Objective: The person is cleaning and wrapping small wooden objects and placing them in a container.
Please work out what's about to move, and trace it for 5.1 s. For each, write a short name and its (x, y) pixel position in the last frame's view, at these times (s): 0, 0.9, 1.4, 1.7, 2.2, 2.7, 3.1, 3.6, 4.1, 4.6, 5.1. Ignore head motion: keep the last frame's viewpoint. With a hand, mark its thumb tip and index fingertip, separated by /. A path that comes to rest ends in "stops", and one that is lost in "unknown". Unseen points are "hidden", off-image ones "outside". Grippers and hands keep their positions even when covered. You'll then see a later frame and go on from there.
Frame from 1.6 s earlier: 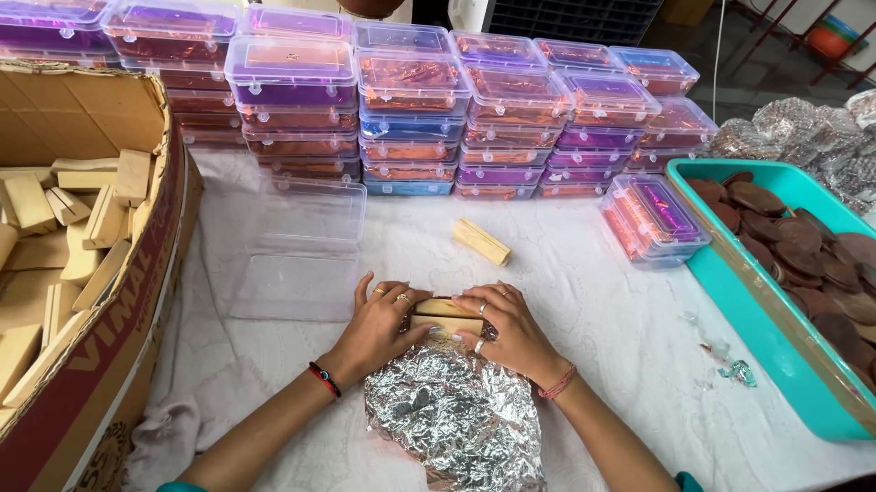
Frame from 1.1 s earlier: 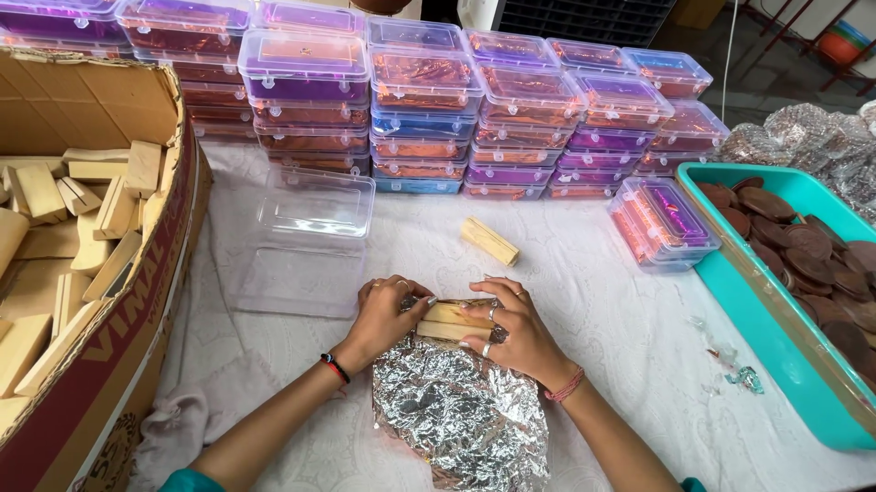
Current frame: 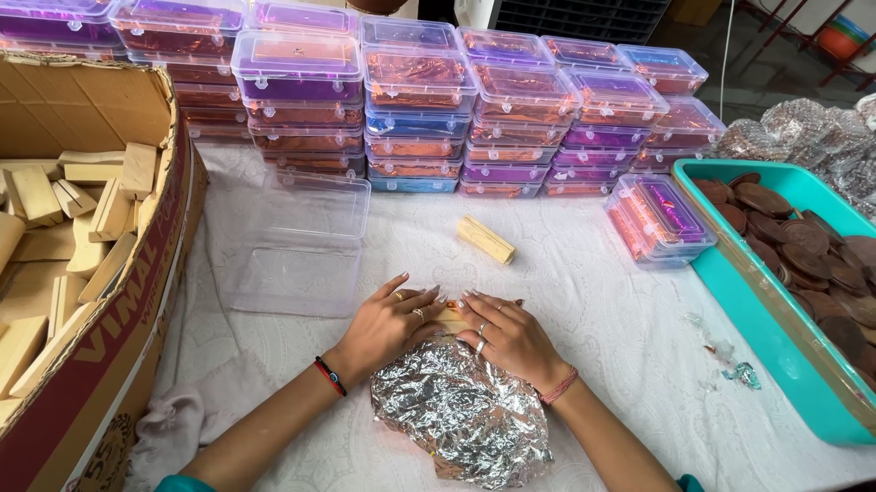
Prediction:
orange and silver foil wrapper: (457, 399) (459, 400) (464, 398) (464, 400) (460, 396) (472, 402) (472, 412) (462, 408) (473, 376) (460, 364) (454, 375)
left hand: (439, 333)/(442, 304) (453, 348)/(445, 330) (434, 360)/(452, 325) (439, 351)/(451, 321) (440, 368)/(448, 326) (439, 365)/(448, 329) (433, 389)/(434, 363) (429, 450)/(446, 389) (431, 370)/(422, 363) (430, 354)/(416, 357) (431, 371)/(424, 342)
right hand: (460, 338)/(460, 309) (464, 346)/(462, 330) (463, 362)/(468, 348) (470, 358)/(464, 328) (466, 370)/(472, 345) (473, 364)/(470, 339) (470, 392)/(477, 371) (461, 399)/(466, 376) (489, 379)/(468, 368) (520, 456)/(462, 334) (475, 354)/(476, 345)

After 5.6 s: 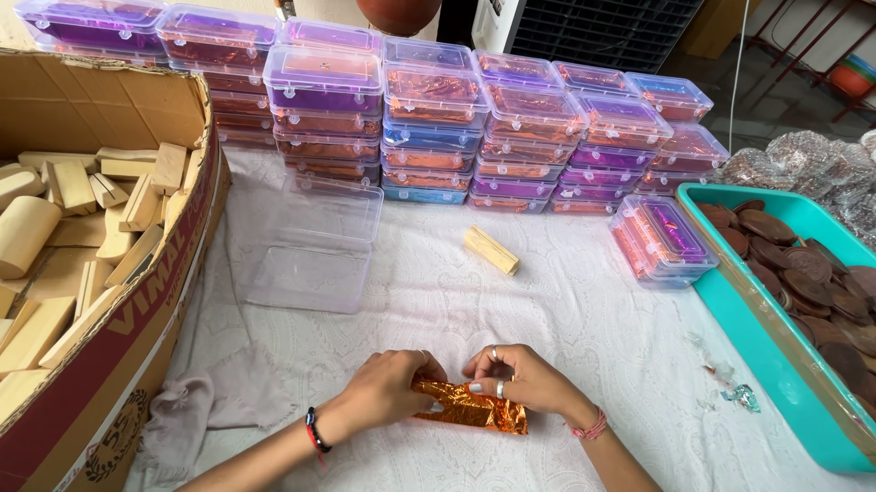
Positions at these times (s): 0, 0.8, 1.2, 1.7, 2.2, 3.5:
orange and silver foil wrapper: (463, 406) (449, 385) (451, 378) (488, 335) (439, 315) (405, 335)
clear hinged plastic box: (316, 246) (316, 246) (316, 246) (318, 251) (412, 283) (419, 295)
left hand: (434, 408)/(436, 381) (422, 385)/(431, 369) (414, 360)/(422, 352) (282, 259)/(260, 226) (344, 311)/(353, 277) (359, 311)/(361, 272)
right hand: (472, 389)/(481, 387) (462, 389)/(451, 371) (480, 373)/(468, 370) (518, 344)/(506, 336) (460, 330)/(446, 313) (420, 376)/(415, 350)

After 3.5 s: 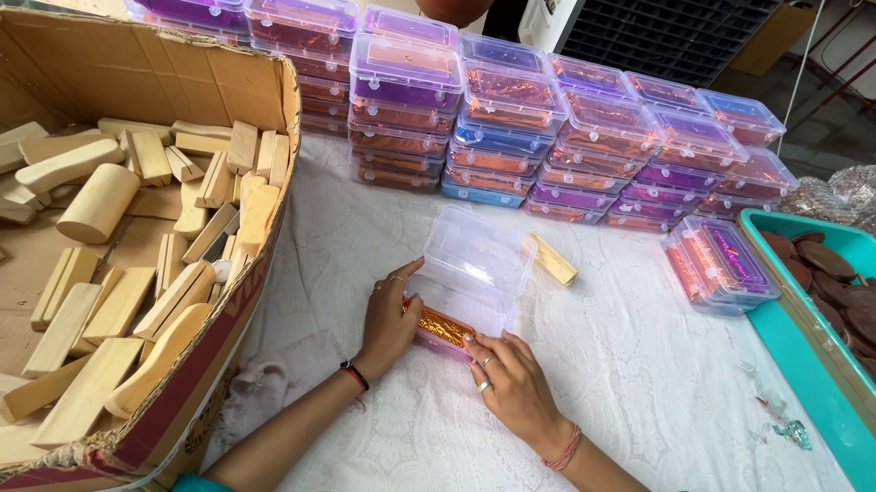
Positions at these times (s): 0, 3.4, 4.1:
orange and silver foil wrapper: (443, 327) (436, 279) (436, 279)
clear hinged plastic box: (468, 288) (440, 243) (440, 243)
right hand: (473, 369)/(469, 342) (490, 278)/(482, 250) (561, 338)/(543, 297)

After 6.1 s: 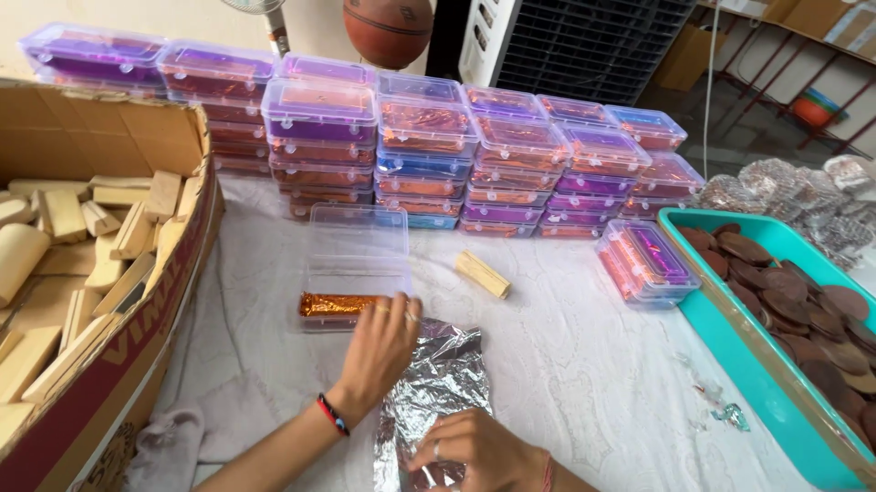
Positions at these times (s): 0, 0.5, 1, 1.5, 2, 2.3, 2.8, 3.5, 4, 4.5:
purple and silver foil wrapper: (438, 403) (460, 407) (459, 414) (459, 437) (454, 443) (454, 445) (450, 441) (454, 445) (443, 446) (438, 446)
pale wooden block: (483, 275) (487, 283) (487, 304) (462, 363) (453, 370) (454, 377) (454, 382) (446, 377) (439, 374) (451, 387)
left hand: (408, 334)/(408, 305) (479, 458)/(469, 383) (479, 465)/(470, 390) (458, 425)/(436, 373) (425, 385)/(432, 349) (429, 394)/(435, 359) (427, 398)/(438, 361) (427, 387)/(425, 363) (425, 383)/(429, 347) (427, 393)/(434, 367)
right hand: outside/(416, 466) (502, 288)/(496, 280) (487, 319)/(482, 296) (467, 384)/(458, 359) (492, 360)/(471, 332) (463, 373)/(471, 358) (461, 388)/(461, 366) (461, 382)/(459, 368) (453, 381)/(454, 370) (466, 366)/(461, 366)

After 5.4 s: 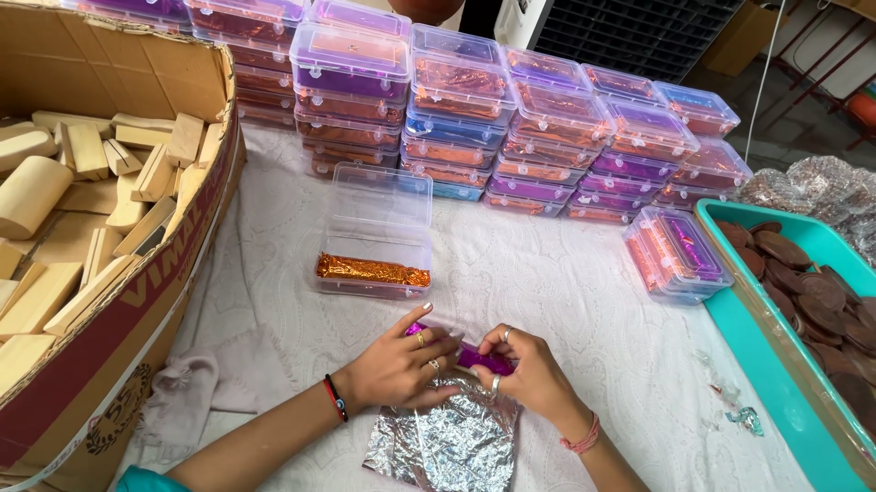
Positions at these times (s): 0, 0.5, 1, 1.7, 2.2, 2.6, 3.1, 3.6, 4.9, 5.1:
purple and silver foil wrapper: (446, 414) (447, 424) (450, 421) (456, 421) (471, 399) (466, 394) (476, 409) (482, 357) (472, 324) (473, 330)
left hand: (454, 388)/(452, 359) (446, 387)/(456, 355) (448, 388)/(463, 337) (445, 386)/(462, 344) (447, 381)/(463, 344) (447, 380)/(462, 347) (454, 381)/(471, 348) (447, 378)/(461, 334) (450, 344)/(455, 339) (452, 348)/(457, 343)
right hand: (477, 370)/(483, 353) (468, 388)/(473, 361) (468, 395)/(472, 369) (472, 386)/(471, 353) (479, 464)/(476, 450) (511, 449)/(505, 380) (489, 405)/(496, 386) (493, 369)/(488, 343) (486, 342)/(485, 330) (483, 342)/(482, 339)

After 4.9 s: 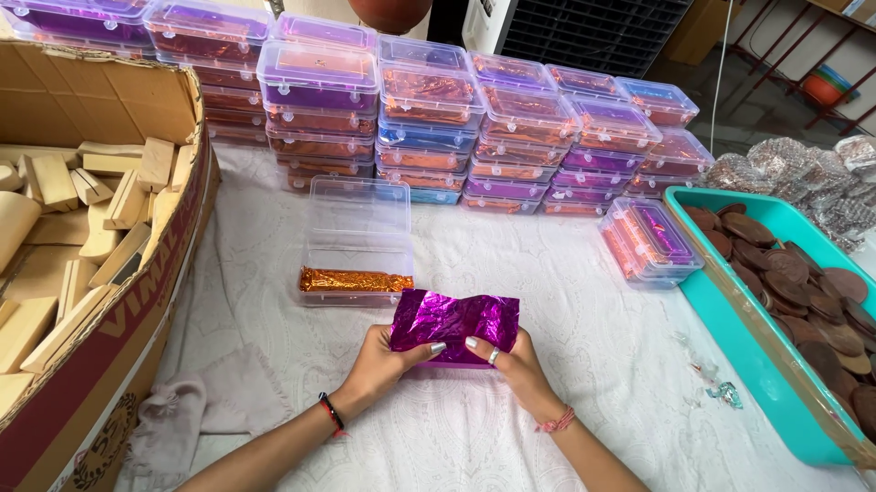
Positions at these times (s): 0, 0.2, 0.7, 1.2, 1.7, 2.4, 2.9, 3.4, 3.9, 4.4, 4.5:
purple and silver foil wrapper: (456, 328) (457, 334) (454, 331) (474, 323) (456, 347) (456, 350) (448, 326) (460, 354) (470, 365) (459, 300) (420, 274)
left hand: (435, 349)/(440, 344) (437, 353)/(442, 348) (425, 336)/(432, 339) (410, 321)/(408, 308) (431, 351)/(440, 338) (437, 351)/(442, 335) (413, 318)/(432, 319) (437, 348)/(448, 337) (360, 288)/(367, 277) (303, 253)/(307, 245) (300, 252)/(310, 245)
right hand: (470, 344)/(469, 333) (467, 345)/(466, 342) (476, 334)/(471, 334) (494, 331)/(491, 329) (475, 345)/(467, 338) (479, 342)/(476, 342) (515, 331)/(514, 323) (486, 353)/(479, 329) (490, 372)/(484, 353) (480, 315)/(467, 289) (438, 290)/(432, 260)

